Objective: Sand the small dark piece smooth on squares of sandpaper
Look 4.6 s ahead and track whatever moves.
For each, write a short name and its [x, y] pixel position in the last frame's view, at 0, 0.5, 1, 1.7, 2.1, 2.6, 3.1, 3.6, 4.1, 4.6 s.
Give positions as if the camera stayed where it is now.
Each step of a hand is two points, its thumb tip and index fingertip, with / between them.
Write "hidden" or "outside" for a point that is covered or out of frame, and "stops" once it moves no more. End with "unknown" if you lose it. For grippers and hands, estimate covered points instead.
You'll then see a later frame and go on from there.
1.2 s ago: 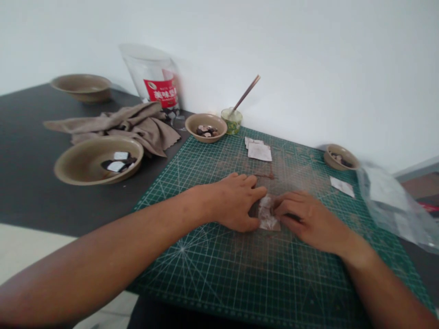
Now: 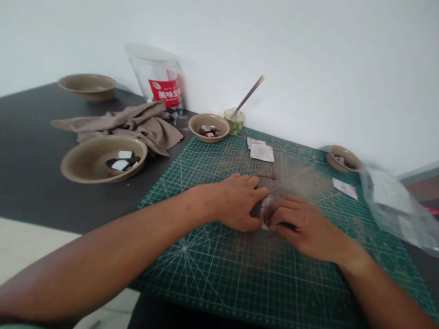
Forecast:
small dark piece: [267, 221] [267, 210] [275, 207] [274, 201] [274, 202] [275, 225] [267, 211] [275, 206] [271, 221] [266, 205]
right hand: [270, 221]/[270, 227] [276, 213]/[273, 217] [277, 212]/[275, 217] [277, 207]/[275, 211] [278, 209]/[276, 213] [277, 225]/[279, 229] [274, 214]/[272, 217] [279, 211]/[276, 215] [275, 221]/[273, 228] [274, 209]/[272, 215]

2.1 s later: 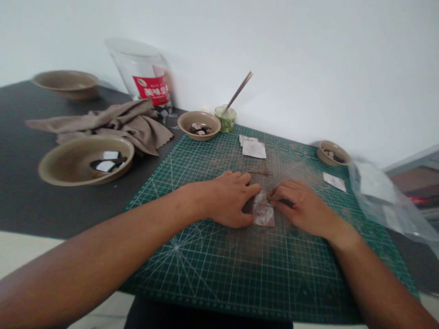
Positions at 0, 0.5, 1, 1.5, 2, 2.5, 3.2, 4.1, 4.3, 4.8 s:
small dark piece: [270, 200] [271, 222] [262, 209] [271, 203] [267, 218] [261, 203] [259, 204] [272, 220] [265, 199] [269, 217]
right hand: [273, 207]/[272, 211] [272, 222]/[274, 227] [269, 211]/[267, 215] [274, 209]/[272, 212] [271, 218]/[269, 225] [270, 207]/[268, 212] [268, 208]/[266, 211] [271, 220]/[271, 225] [272, 205]/[270, 209] [270, 217]/[270, 223]

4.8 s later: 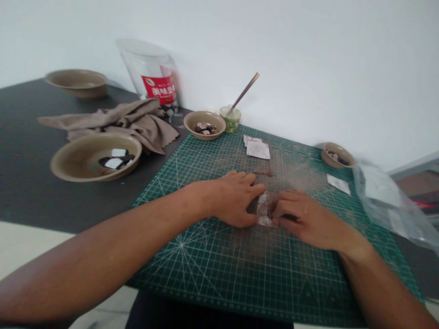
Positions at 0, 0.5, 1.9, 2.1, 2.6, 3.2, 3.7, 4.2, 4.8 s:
small dark piece: [270, 216] [261, 202] [262, 205] [271, 220] [262, 204] [273, 213] [263, 217] [261, 202] [267, 218]
right hand: [271, 216]/[271, 221] [270, 206]/[269, 209] [272, 207]/[269, 211] [272, 218]/[272, 224] [272, 207]/[268, 211] [274, 214]/[272, 220] [269, 218]/[267, 223] [269, 206]/[266, 208] [270, 218]/[269, 222]

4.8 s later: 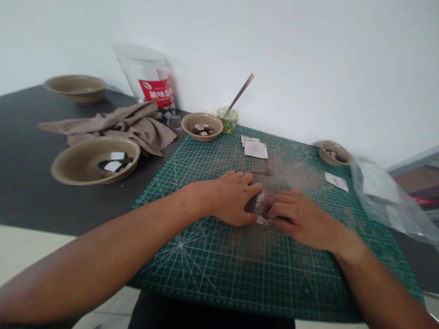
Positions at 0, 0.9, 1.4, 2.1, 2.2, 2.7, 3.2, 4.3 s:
small dark piece: [265, 217] [263, 201] [269, 209] [265, 215] [260, 207] [268, 207] [264, 201] [269, 205]
right hand: [268, 216]/[267, 221] [269, 206]/[266, 211] [269, 210]/[270, 215] [268, 213]/[266, 219] [269, 208]/[267, 213] [270, 208]/[267, 214] [271, 205]/[267, 209] [270, 211]/[270, 217]

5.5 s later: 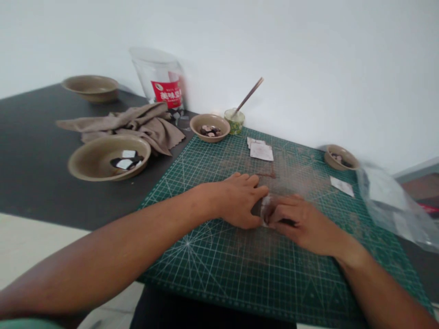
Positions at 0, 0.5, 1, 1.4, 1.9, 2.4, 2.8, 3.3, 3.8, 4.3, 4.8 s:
small dark piece: [267, 220] [267, 201] [275, 209] [274, 216] [263, 208] [274, 201] [275, 208] [263, 214] [275, 200] [267, 218] [272, 198]
right hand: [272, 218]/[271, 224] [275, 207]/[273, 211] [274, 212]/[273, 216] [274, 217]/[274, 222] [273, 212]/[271, 216] [276, 208]/[277, 212] [275, 212]/[276, 217] [273, 215]/[271, 220] [276, 206]/[274, 210] [274, 217]/[272, 222] [277, 206]/[274, 210]

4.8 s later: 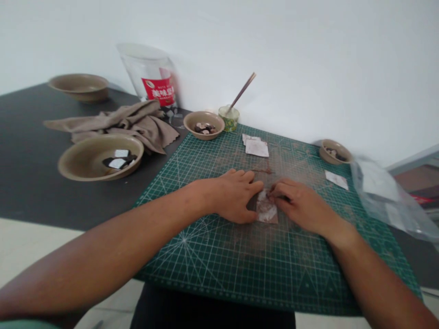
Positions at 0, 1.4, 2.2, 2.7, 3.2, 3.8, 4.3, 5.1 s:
small dark piece: [269, 196] [272, 199] [271, 217] [263, 205] [270, 207] [272, 203] [263, 206] [266, 200]
right hand: [274, 203]/[271, 207] [275, 206]/[274, 211] [272, 214]/[272, 220] [272, 209]/[270, 213] [274, 210]/[273, 215] [278, 207]/[274, 213] [273, 209]/[269, 213] [273, 206]/[272, 210]

